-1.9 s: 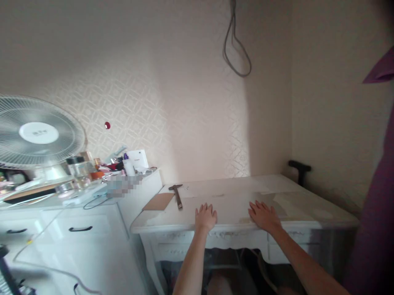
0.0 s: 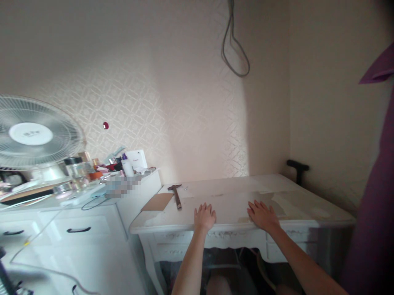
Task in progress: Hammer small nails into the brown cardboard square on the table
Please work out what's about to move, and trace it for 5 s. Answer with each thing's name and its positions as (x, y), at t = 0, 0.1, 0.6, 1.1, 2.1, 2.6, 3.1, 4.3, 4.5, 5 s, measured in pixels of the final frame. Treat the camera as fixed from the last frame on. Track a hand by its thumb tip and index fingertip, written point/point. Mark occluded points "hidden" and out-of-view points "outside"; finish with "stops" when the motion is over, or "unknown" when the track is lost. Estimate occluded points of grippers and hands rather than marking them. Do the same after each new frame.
brown cardboard square: (158, 202) (158, 202) (158, 202) (158, 202) (158, 202) (158, 202) (162, 200) (230, 182) (229, 190) (227, 195)
right hand: (250, 211)/(250, 204) (250, 211)/(250, 204) (250, 211)/(250, 204) (250, 211)/(250, 204) (250, 211)/(250, 204) (236, 202)/(235, 195) (226, 195)/(225, 190) (241, 180)/(239, 181) (238, 180)/(235, 182) (233, 182)/(231, 185)

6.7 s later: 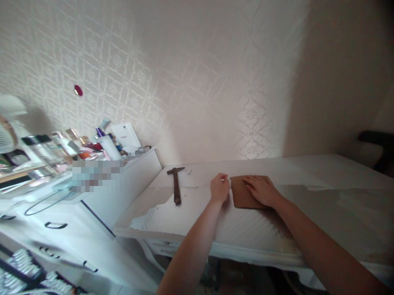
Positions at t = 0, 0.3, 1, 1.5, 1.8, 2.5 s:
small metal nail: hidden hidden hidden (189, 171) (224, 177) (223, 187)
left hand: (227, 180)/(230, 177) (207, 176)/(210, 173) (185, 171)/(183, 170) (188, 168)/(186, 168) (221, 176)/(220, 177) (188, 183)/(182, 174)
right hand: (248, 185)/(242, 180) (247, 185)/(240, 180) (245, 185)/(241, 178) (245, 184)/(241, 178) (245, 184)/(240, 178) (251, 174)/(245, 167)

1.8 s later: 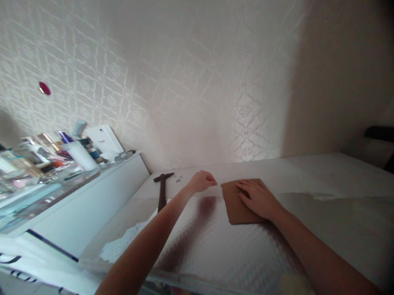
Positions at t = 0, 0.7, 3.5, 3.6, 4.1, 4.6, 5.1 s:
dark hammer: (163, 193) (162, 200) hidden (309, 199) stops
small metal nail: (217, 184) (216, 198) (218, 195) (219, 195) (226, 183) (228, 187) (228, 188)
left hand: (214, 183)/(213, 184) (176, 194)/(169, 183) (217, 195)/(215, 195) (217, 195)/(215, 195) (225, 184)/(227, 183) (227, 189)/(228, 188) (228, 193)/(228, 190)
right hand: (241, 193)/(236, 185) (248, 181)/(241, 172) unknown

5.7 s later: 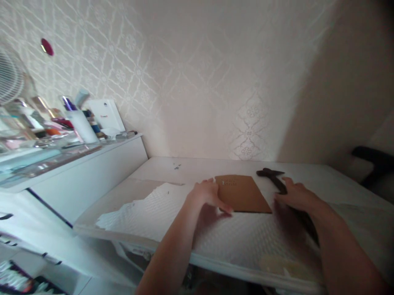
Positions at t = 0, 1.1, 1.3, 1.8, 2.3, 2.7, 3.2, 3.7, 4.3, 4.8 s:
brown cardboard square: (241, 193) (236, 174) stops
dark hammer: (289, 196) (274, 181) (268, 162) (243, 175) (228, 170) (241, 165) (241, 166) (243, 169) stops
left hand: (232, 214)/(222, 186) (221, 181)/(218, 176) (221, 182)/(218, 175) (230, 173)/(230, 175) (234, 169)/(232, 172) (238, 189)/(230, 180) stops
right hand: (275, 194)/(283, 180) (261, 180)/(266, 182) (257, 174)/(259, 163) (243, 186)/(241, 169) (240, 186)/(235, 175) (247, 180)/(244, 172) (248, 180)/(244, 171) (250, 180)/(244, 174) (253, 179)/(247, 175) (255, 179)/(249, 176)

